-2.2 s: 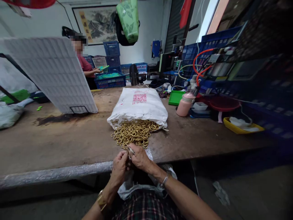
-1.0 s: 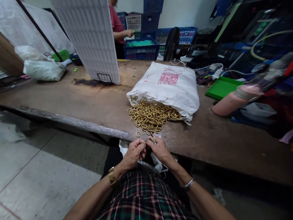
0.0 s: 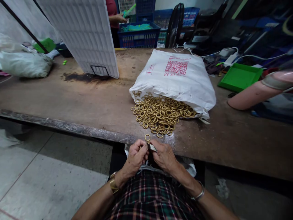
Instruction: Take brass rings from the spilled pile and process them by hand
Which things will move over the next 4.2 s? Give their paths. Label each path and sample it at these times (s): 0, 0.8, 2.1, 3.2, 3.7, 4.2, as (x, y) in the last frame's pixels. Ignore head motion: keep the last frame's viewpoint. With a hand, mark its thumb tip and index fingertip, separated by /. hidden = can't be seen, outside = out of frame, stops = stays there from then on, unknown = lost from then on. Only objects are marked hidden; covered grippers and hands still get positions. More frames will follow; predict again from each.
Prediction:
small metal trimming knife: (152, 147) (163, 140) (164, 141) (167, 144) (160, 149) (157, 150)
handful of brass rings: (148, 147) (152, 163) (150, 146) (157, 146) (157, 147) (154, 148)
brass ring: (147, 137) (147, 137) (155, 143) (160, 145) (158, 146) (156, 147)
left hand: (149, 144)/(146, 150) (153, 162)/(150, 167) (155, 147)/(153, 145) (158, 145)/(157, 150) (158, 144)/(155, 150) (156, 148)/(154, 155)
right hand: (153, 148)/(149, 148) (161, 141)/(158, 139) (158, 140)/(158, 142) (161, 142)/(160, 147) (162, 152)/(156, 150) (160, 151)/(156, 148)

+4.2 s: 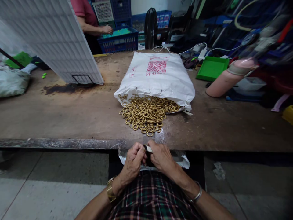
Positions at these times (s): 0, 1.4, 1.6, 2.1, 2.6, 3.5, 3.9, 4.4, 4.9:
small metal trimming knife: (149, 149) (155, 134) (154, 135) (154, 134) (152, 136) (144, 143) (141, 133) (135, 126) (136, 126)
handful of brass rings: (144, 148) (145, 137) (145, 138) (145, 141) (144, 141) (138, 143) (133, 147) (122, 152) (123, 150)
brass ring: (150, 133) (146, 136) (146, 136) (145, 140) (144, 140) (138, 142) hidden hidden hidden
left hand: (145, 148)/(145, 155) (147, 136)/(147, 138) (145, 136)/(146, 138) (145, 139)/(144, 142) (143, 141)/(143, 148) (137, 141)/(138, 148) (130, 146)/(132, 153) (124, 140)/(127, 139) (124, 138)/(126, 143)
right hand: (152, 150)/(149, 147) (147, 136)/(149, 139) (147, 135)/(150, 140) (145, 136)/(148, 140) (145, 137)/(146, 140) (147, 145)/(144, 143) (143, 134)/(141, 133) (137, 127)/(137, 126) (139, 128)/(137, 127)

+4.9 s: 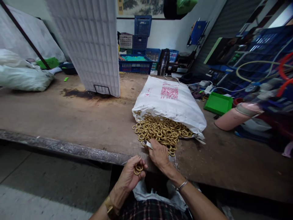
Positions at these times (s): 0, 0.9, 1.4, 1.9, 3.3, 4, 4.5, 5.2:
small metal trimming knife: (148, 144) (159, 147) (158, 155) (164, 150) (166, 154) (166, 163) (159, 165) (156, 148)
handful of brass rings: (138, 169) (154, 147) (151, 151) (159, 148) hidden (161, 162) (158, 164) (147, 177)
left hand: (141, 155)/(141, 161) (154, 143)/(151, 149) (155, 144)/(151, 148) (160, 147)/(158, 152) (161, 153)/(158, 160) (161, 161)/(158, 166) (160, 162)/(156, 167) (152, 161)/(151, 167)
right hand: (152, 147)/(150, 145) (158, 147)/(153, 145) (160, 152)/(154, 148) (160, 148)/(156, 147) (159, 153)/(158, 158) (162, 162)/(160, 166) (163, 168)/(157, 166) (161, 151)/(156, 144)

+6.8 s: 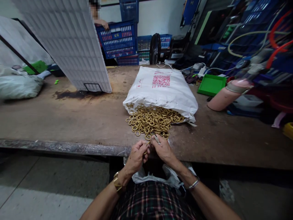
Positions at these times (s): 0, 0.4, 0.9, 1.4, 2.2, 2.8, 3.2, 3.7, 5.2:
small metal trimming knife: (157, 139) (151, 148) (149, 148) (138, 135) (143, 135) (147, 141) (150, 139) (149, 140) (139, 135)
handful of brass rings: (148, 145) (146, 147) (144, 148) (127, 159) (128, 153) (140, 145) (142, 144) (141, 144) (128, 153)
left hand: (148, 143)/(148, 147) (146, 143)/(145, 150) (143, 146)/(143, 154) (128, 147)/(129, 154) (131, 142)/(130, 145) (139, 141)/(139, 145) (142, 142)/(142, 146) (140, 143)/(141, 148) (130, 143)/(133, 144)
right hand: (152, 138)/(152, 144) (153, 150)/(147, 149) (151, 152)/(146, 150) (141, 137)/(141, 134) (144, 136)/(141, 136) (140, 141)/(144, 148) (143, 139)/(145, 145) (143, 140)/(144, 146) (144, 135)/(142, 135)

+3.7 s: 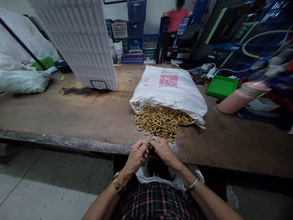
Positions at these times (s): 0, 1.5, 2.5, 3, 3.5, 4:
small metal trimming knife: (156, 140) (145, 134) (154, 140) (154, 139) (150, 145) (149, 145)
handful of brass rings: (148, 144) (135, 152) (146, 144) stops
left hand: (148, 143)/(148, 148) (137, 142)/(140, 143) (147, 142)/(146, 144) (145, 141)/(147, 146) (144, 141)/(144, 146) (144, 142)/(144, 148)
right hand: (150, 140)/(151, 146) (150, 135)/(148, 135) (148, 140)/(150, 148) (147, 139)/(149, 146) (151, 147)/(147, 148) (151, 148)/(147, 146)

